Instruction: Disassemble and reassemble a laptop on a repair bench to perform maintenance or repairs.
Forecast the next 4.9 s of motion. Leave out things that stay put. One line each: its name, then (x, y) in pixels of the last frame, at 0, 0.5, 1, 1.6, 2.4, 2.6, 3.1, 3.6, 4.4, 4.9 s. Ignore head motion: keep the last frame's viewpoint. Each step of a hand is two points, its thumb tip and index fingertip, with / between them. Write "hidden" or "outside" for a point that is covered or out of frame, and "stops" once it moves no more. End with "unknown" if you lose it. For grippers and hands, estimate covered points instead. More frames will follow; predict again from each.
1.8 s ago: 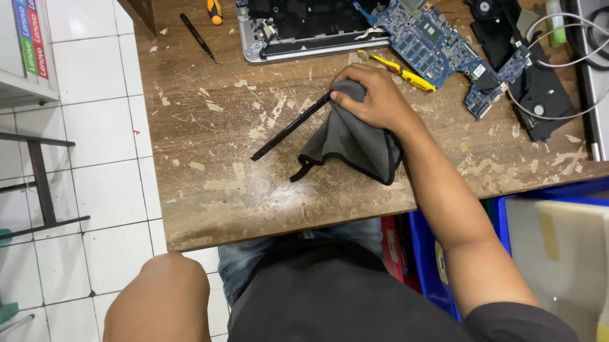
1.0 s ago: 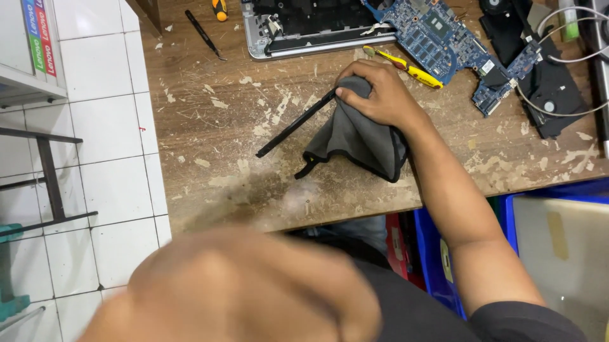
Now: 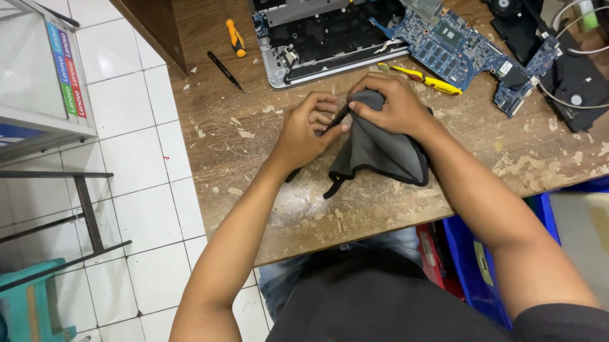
gray cleaning cloth: (379, 147) (367, 144) (371, 136) (372, 149) (355, 150) stops
long black plastic strip: (325, 132) (321, 140) (320, 132) (312, 138) (307, 138) (306, 140) stops
yellow toothbrush: (422, 79) (422, 79) (422, 79) (422, 79) (382, 62) (382, 83) (367, 112) (359, 109) (362, 116) (371, 101)
left hand: (346, 125)/(335, 99) (335, 117)/(339, 95) (337, 122)/(341, 99) (331, 116)/(333, 97) (321, 113)/(323, 94) (322, 116)/(323, 96) (321, 125)/(323, 97) (320, 125)/(324, 98) stops
right hand: (350, 105)/(351, 97) (339, 101)/(350, 94) (366, 78)/(369, 74) (365, 101)/(356, 105) (372, 62)/(376, 62) (354, 85)/(358, 76) (330, 114)/(333, 117) (335, 106)/(331, 108) (333, 112)/(333, 114) (345, 91)/(343, 92)

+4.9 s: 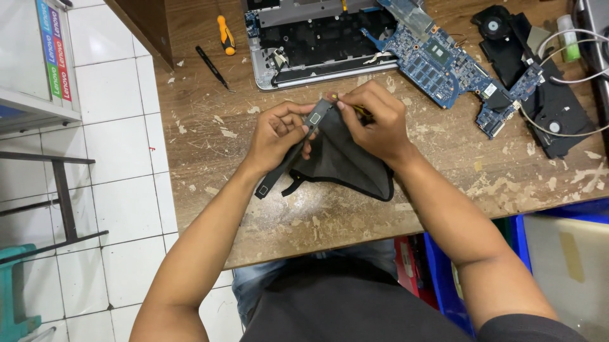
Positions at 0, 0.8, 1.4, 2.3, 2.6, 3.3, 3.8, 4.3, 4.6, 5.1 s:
long black plastic strip: (294, 149) (292, 150) (294, 148) (294, 143) (291, 136) (292, 118) (285, 119) stops
yellow toothbrush: (363, 113) (352, 119) (354, 120) (352, 119) (347, 125) (330, 159) (319, 167) (324, 169) stops
left hand: (308, 128)/(315, 108) (309, 119)/(315, 107) (309, 119)/(317, 106) (307, 112)/(309, 95) (296, 106)/(297, 86) (291, 114)/(273, 71) (277, 103)/(263, 70) (273, 100)/(257, 71) (269, 99)/(257, 75) (275, 104)/(260, 77)
right hand: (338, 100)/(336, 101) (327, 110)/(328, 115) (329, 111)/(331, 116) (328, 109)/(329, 110) (324, 118)/(327, 120) (306, 160)/(308, 160) (299, 176)/(302, 174) (306, 178)/(304, 177) (306, 183)/(307, 186) (303, 184)/(304, 181)

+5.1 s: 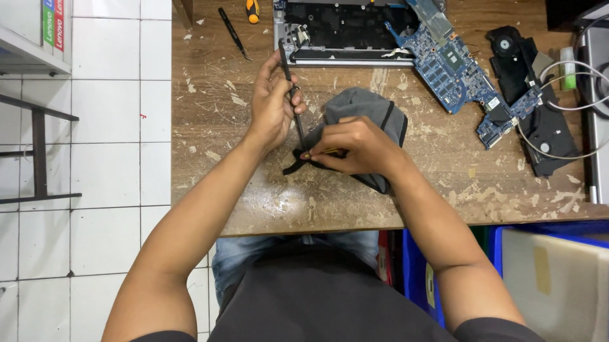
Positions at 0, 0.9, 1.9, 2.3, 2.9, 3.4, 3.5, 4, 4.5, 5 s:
yellow toothbrush: (334, 151) (334, 147) (335, 146) (335, 146) (335, 147) (321, 161) (321, 158) (323, 157) (324, 162) (324, 164)
left hand: (290, 79)/(278, 50) (287, 80)/(281, 52) (304, 82)/(297, 72) (307, 81)/(303, 77) (297, 76)/(292, 68) (291, 83)/(286, 70) stops
right hand: (310, 160)/(311, 157) (313, 156)/(312, 150) (313, 150)/(311, 148) (313, 150)/(311, 149) (313, 150)/(311, 149) (300, 159)/(300, 159) (299, 158)/(298, 155) (300, 160)/(298, 157) (298, 165)/(297, 165) (299, 170)/(298, 168)

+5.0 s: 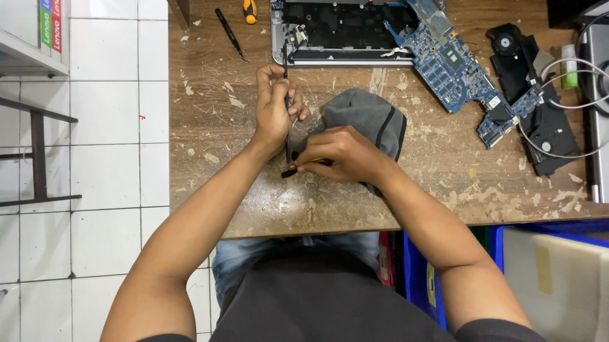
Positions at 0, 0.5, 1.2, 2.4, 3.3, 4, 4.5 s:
long black plastic strip: (286, 103) (289, 104) (302, 132) (303, 135) (300, 139) stops
yellow toothbrush: (322, 162) (322, 143) (358, 117) (357, 119) (364, 116) (366, 115) (357, 121)
left hand: (285, 83)/(280, 69) (289, 83)/(284, 70) (320, 103)/(335, 81) (328, 112)/(342, 88) (333, 114)/(342, 90) (333, 120)/(343, 88) (332, 120)/(346, 83)
right hand: (296, 168)/(295, 166) (298, 142)/(297, 141) (339, 106)/(339, 101) (338, 107)/(338, 103) (348, 99)/(347, 97) (349, 98)/(348, 96) (336, 108)/(335, 105)

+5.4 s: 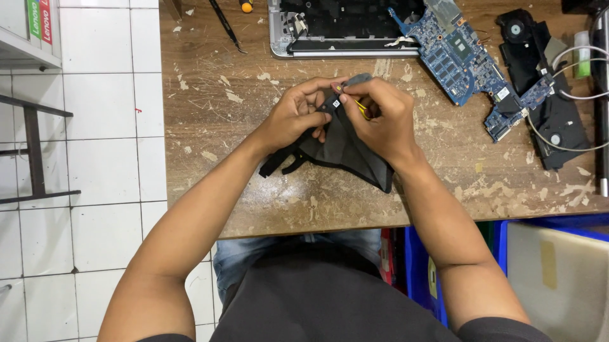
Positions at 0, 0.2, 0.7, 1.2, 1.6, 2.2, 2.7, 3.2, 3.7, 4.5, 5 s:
long black plastic strip: (302, 135) (302, 135) (301, 134) (302, 135) (301, 135) (302, 136) (301, 135) (300, 135) (301, 136) (297, 139) (292, 143)
left hand: (330, 117)/(344, 79) (330, 117)/(344, 80) (330, 118)/(345, 81) (332, 118)/(345, 83) (333, 118)/(346, 83) (331, 118)/(344, 80) (331, 117)/(342, 77) (331, 115)/(342, 78) (330, 113)/(340, 78) (327, 114)/(339, 86) (328, 114)/(336, 97)

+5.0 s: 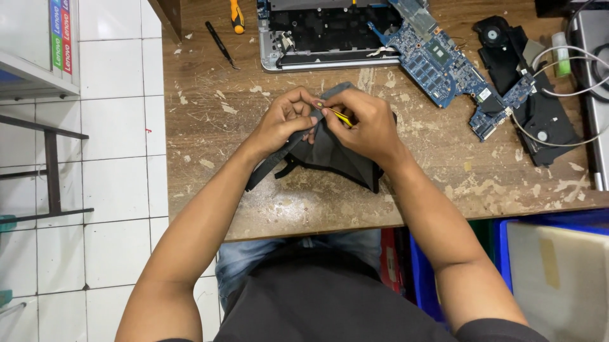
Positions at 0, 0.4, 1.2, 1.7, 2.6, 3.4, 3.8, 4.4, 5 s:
yellow toothbrush: (343, 118) (341, 119) (332, 117) (343, 108) (361, 102) (357, 107) (359, 107) (355, 109) (350, 115)
left hand: (317, 120)/(323, 104) (318, 119)/(325, 103) (315, 104)/(318, 97) (298, 91)/(305, 85) (310, 102)/(317, 93) (310, 102)/(318, 94) (310, 104)/(315, 94) stops
right hand: (322, 108)/(324, 107) (320, 110)/(322, 108) (317, 117)/(317, 110) (330, 109)/(333, 99) (365, 84)/(358, 97) (363, 88)/(353, 102) (362, 89)/(352, 104) (362, 89)/(349, 103) (353, 95)/(343, 110)

